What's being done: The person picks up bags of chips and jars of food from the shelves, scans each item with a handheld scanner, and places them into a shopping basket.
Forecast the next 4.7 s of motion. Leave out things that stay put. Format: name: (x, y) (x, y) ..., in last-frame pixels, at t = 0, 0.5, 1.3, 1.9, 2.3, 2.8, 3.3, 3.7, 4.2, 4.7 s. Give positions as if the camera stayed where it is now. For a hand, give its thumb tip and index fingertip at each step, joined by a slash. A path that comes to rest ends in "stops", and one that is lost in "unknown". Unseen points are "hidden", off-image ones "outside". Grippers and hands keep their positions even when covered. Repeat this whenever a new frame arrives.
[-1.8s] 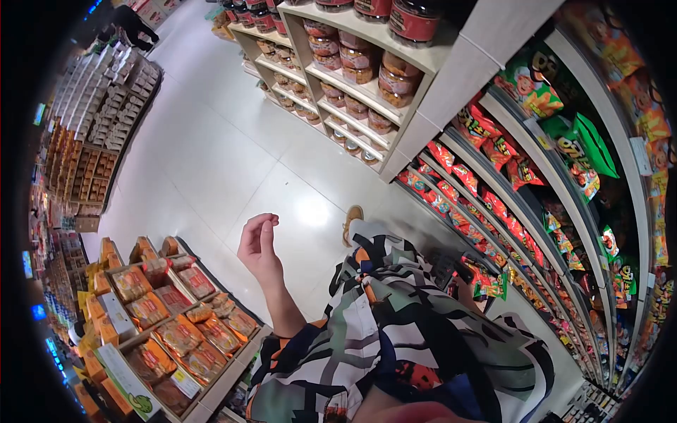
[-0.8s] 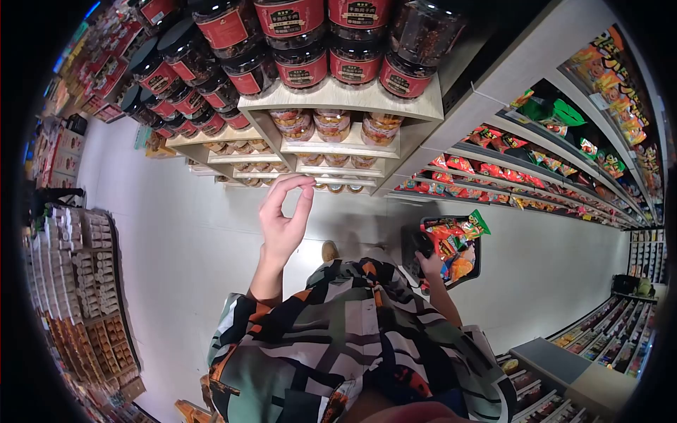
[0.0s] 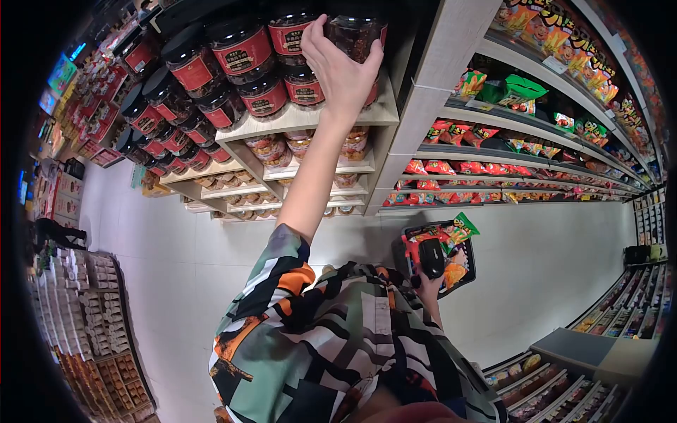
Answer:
black handheld barcode scanner: (432, 257) (452, 265) (473, 256) (443, 282) (427, 289) (430, 283) (453, 299) (471, 315) (471, 331) (469, 310)
black-lidded jar with red label: (355, 34) (360, 22) (360, 113) (346, 162) (356, 181) (376, 191) (434, 215) (461, 246) (428, 263) (433, 270)
left hand: (377, 45)/(323, 19) (390, 39)/(325, 18) (327, 118)/(341, 99) (322, 164)/(330, 143) (352, 185)/(339, 162) (368, 189)/(359, 172) (433, 207)/(427, 195) (468, 242)/(465, 236) (438, 266)/(423, 249) (440, 241)/(440, 240)
right hand: (417, 269)/(423, 264) (430, 273)/(436, 263) (446, 267)/(451, 251) (421, 328)/(434, 282) (417, 333)/(422, 284) (422, 316)/(430, 281) (439, 323)/(453, 302) (457, 330)/(469, 319) (461, 339)/(468, 336) (457, 318)/(460, 314)

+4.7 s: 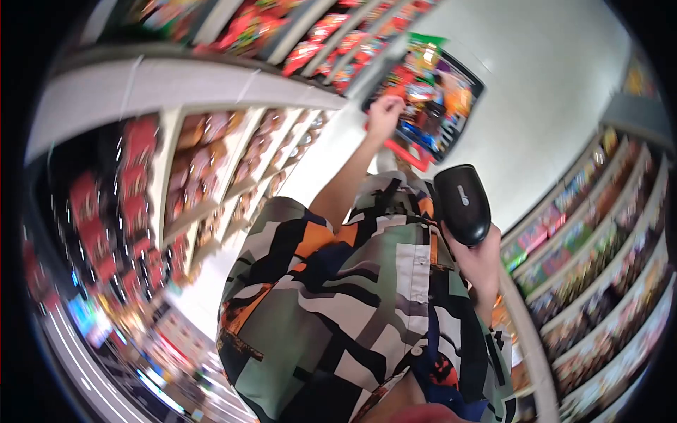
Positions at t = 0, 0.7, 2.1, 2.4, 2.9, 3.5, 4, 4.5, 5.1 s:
black handheld barcode scanner: (462, 204) (306, 217) (337, 217) (338, 216) (315, 254) (302, 285) (301, 303) (386, 279) (503, 238)
clear jar of orange pickled radish: hidden (189, 136) (199, 133) (221, 167) (255, 188) (240, 235) (245, 245) (285, 200) (439, 88)
left hand: (402, 104)/(402, 102) (196, 148)/(179, 160) (210, 127)/(177, 146) (222, 188)/(205, 174) (223, 227)/(238, 174) (221, 234)/(234, 211) (217, 249)/(244, 229) (250, 198)/(314, 177) (448, 85)/(436, 82)
right hand: (447, 228)/(451, 216) (324, 249)/(318, 229) (351, 252)/(347, 229) (350, 252)/(347, 228) (333, 290)/(320, 264) (317, 316)/(310, 295) (315, 333)/(308, 312) (387, 314)/(386, 287) (486, 271)/(493, 256)

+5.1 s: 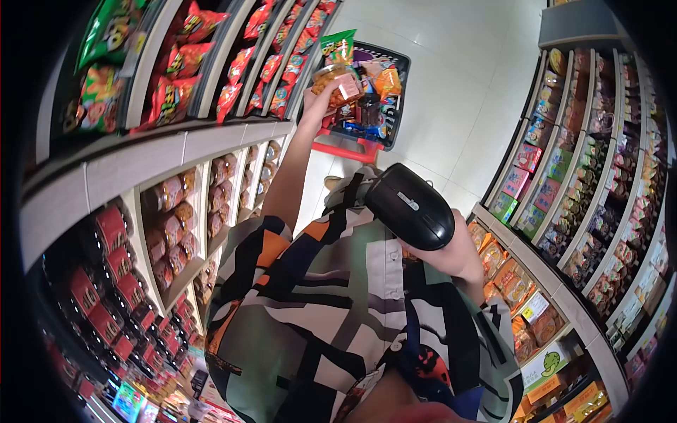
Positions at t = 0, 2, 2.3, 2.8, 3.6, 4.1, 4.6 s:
black handheld barcode scanner: (410, 206) (286, 175) (291, 190) (320, 190) (380, 169) (391, 144) (398, 148)
black shopping basket with red handle: (360, 97) (346, 104) (339, 115) (335, 129) (333, 123) stops
clear jar of orange pickled radish: (338, 87) hidden hidden (300, 162) (319, 127) (314, 122) (354, 150)
left hand: (337, 82)/(332, 83) (325, 270)/(329, 272) (315, 268)/(320, 272) (294, 250)/(297, 248) (330, 145)/(313, 121) (336, 164)/(321, 128) (356, 187)/(370, 155)
right hand: (404, 246)/(407, 228) (296, 182)/(290, 179) (300, 197)/(298, 196) (329, 203)/(330, 202) (370, 181)/(370, 172) (380, 153)/(378, 150) (395, 152)/(387, 158)

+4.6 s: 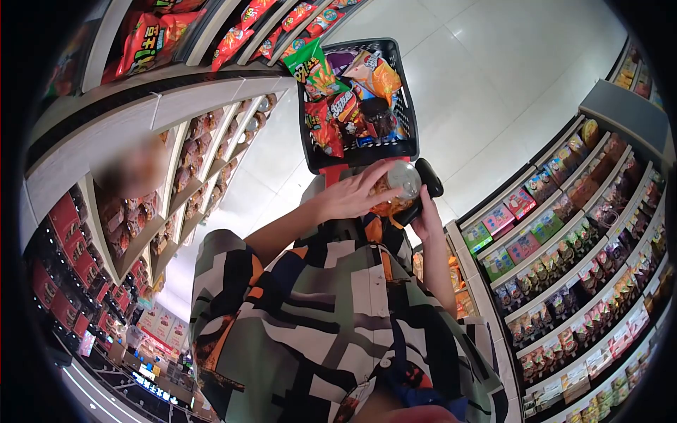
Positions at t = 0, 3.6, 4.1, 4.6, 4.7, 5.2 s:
black handheld barcode scanner: (427, 179) hidden hidden (306, 264) (290, 268) (244, 264)
clear jar of orange pickled radish: (392, 189) hidden hidden (304, 307) (280, 305) (208, 322)

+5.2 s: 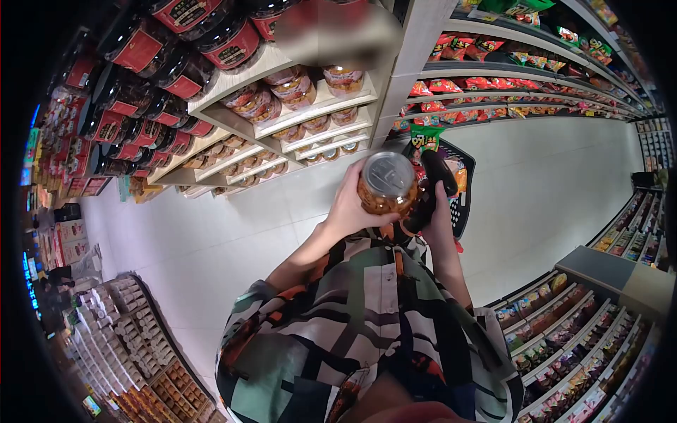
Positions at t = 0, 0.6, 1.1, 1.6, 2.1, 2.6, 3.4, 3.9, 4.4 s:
black handheld barcode scanner: (438, 174) (452, 191) (441, 193) (443, 197) (437, 192) (437, 192) (443, 195) (459, 230) (466, 223)
clear jar of orange pickled radish: (387, 184) (334, 81) (334, 71) (330, 74) (329, 76) (329, 74) (342, 68) stops
left hand: (394, 215)/(369, 157) (353, 94)/(310, 67) (355, 77)/(308, 60) (353, 78)/(305, 61) (352, 78)/(304, 63) (352, 75)/(305, 60) (358, 53)/(340, 46) (373, 175)/(369, 163) (434, 214)/(420, 209)
right hand: (431, 185)/(423, 183) (443, 201)/(438, 199) (433, 207)/(430, 204) (436, 210)/(429, 207) (430, 206)/(425, 205) (430, 204)/(425, 204) (430, 211)/(428, 208) (446, 238)/(454, 234) (453, 223)/(454, 223)

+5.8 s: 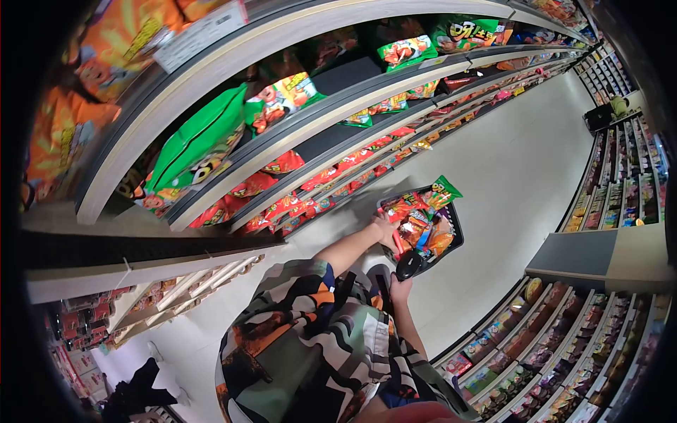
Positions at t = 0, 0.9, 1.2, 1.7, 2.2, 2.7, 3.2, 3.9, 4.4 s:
black handheld barcode scanner: (408, 264) (499, 242) (509, 235) (516, 215) (435, 206) (461, 212) (497, 211) (449, 162) (453, 185)
black shopping basket with red handle: (421, 229) (474, 196) (466, 193) (457, 193) (448, 194) stops
green chip bag: (441, 194) (441, 194) (441, 194) (441, 194) (441, 194) (412, 183) (438, 176) (386, 200) (421, 86)
red chip bag: (400, 209) (400, 209) (400, 209) (400, 209) (400, 209) (430, 225) (463, 220) (390, 178) (397, 202)
left hand: (397, 254)/(395, 222) (465, 234)/(461, 231) (471, 249)/(470, 246) (404, 230)/(397, 229) (387, 218)/(384, 221) (413, 180)/(404, 165) (431, 174)/(425, 166) (343, 209)/(327, 202) (363, 23)/(336, 16)
right hand: (395, 272)/(402, 268) (489, 248)/(489, 244) (500, 242)/(500, 239) (508, 225)/(508, 226) (433, 216)/(441, 204) (454, 221)/(457, 214) (486, 222)/(487, 215) (447, 188)/(438, 164) (451, 210)/(442, 196)

